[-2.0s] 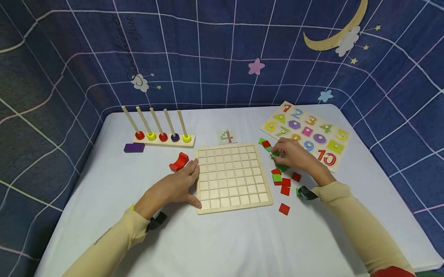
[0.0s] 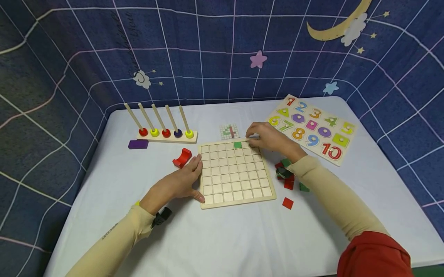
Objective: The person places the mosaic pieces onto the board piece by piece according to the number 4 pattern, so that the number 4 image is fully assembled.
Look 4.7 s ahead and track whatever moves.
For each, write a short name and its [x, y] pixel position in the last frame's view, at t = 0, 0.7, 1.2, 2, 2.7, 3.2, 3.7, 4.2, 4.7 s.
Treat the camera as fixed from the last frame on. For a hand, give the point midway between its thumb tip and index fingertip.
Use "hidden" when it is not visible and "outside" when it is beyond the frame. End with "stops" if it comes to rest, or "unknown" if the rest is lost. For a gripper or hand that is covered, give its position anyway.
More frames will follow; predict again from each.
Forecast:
green square mosaic tile: hidden hidden [274, 141] [256, 142] [231, 151] stops
right hand: [242, 140] [259, 137] [268, 140] [252, 144] [226, 153] [226, 154] [233, 149] [251, 140] [262, 137]

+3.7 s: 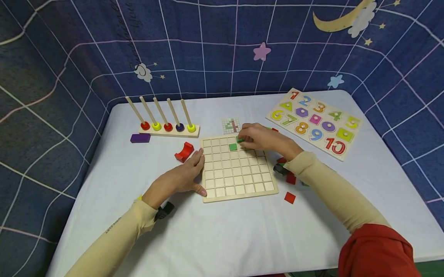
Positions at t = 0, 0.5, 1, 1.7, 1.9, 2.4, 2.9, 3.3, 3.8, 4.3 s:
lime green square mosaic tile: [267, 130] [267, 130] [268, 131] [259, 133] [253, 135] [230, 154] [225, 155] stops
right hand: [235, 144] [253, 135] [264, 132] [256, 134] [249, 138] [228, 155] [223, 158] [222, 158] [224, 159] [244, 157]

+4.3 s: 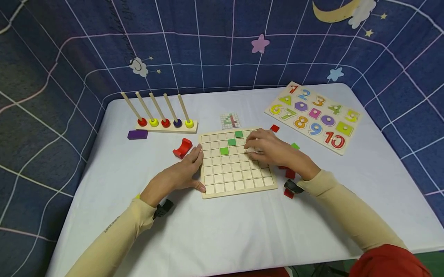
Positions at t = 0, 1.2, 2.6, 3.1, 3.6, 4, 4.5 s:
lime green square mosaic tile: [295, 146] [294, 148] [249, 154] [224, 159] [216, 160] stops
right hand: [243, 153] [290, 151] [246, 155] [222, 160] [214, 163] stops

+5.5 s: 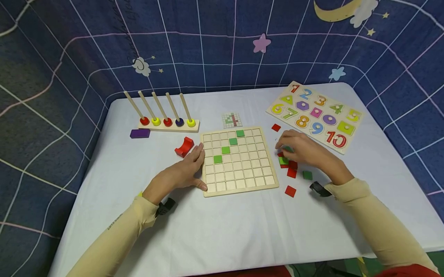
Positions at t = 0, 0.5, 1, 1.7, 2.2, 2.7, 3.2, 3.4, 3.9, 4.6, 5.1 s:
green square mosaic tile: [287, 149] [287, 151] [286, 151] [252, 163] [225, 167] [218, 167] stops
right hand: [274, 153] [283, 153] [282, 153] [249, 165] [223, 168] [217, 171] [217, 172] [217, 171] [220, 169] [259, 163] [279, 163]

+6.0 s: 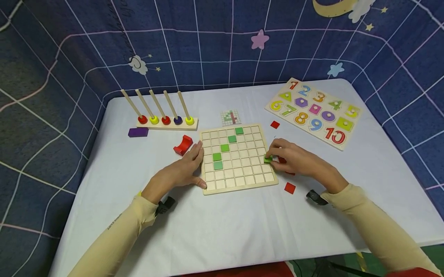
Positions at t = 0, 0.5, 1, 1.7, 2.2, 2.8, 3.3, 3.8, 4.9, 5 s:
lime green square mosaic tile: [268, 159] [243, 161] [229, 164] stops
green square mosaic tile: [307, 172] [307, 172] [307, 172] [307, 172] [307, 172] [307, 172] [307, 172] [307, 172] [289, 162] [282, 161]
right hand: [265, 162] [240, 163] [226, 167] [225, 168] [225, 168] [240, 161] [274, 161] [297, 177] [282, 169] [276, 167]

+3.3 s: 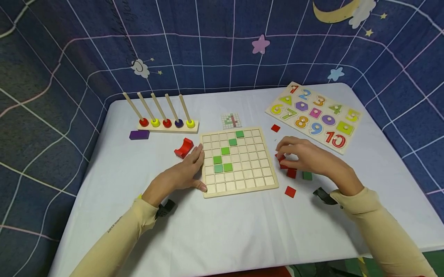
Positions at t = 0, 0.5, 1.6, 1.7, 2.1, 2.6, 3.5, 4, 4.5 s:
green square mosaic tile: [307, 175] [307, 175] [290, 166] [283, 164] [256, 165] [239, 164] stops
right hand: [275, 164] [298, 180] [283, 172] [277, 170] [251, 170] [233, 169] [234, 171] [233, 172] [242, 158]

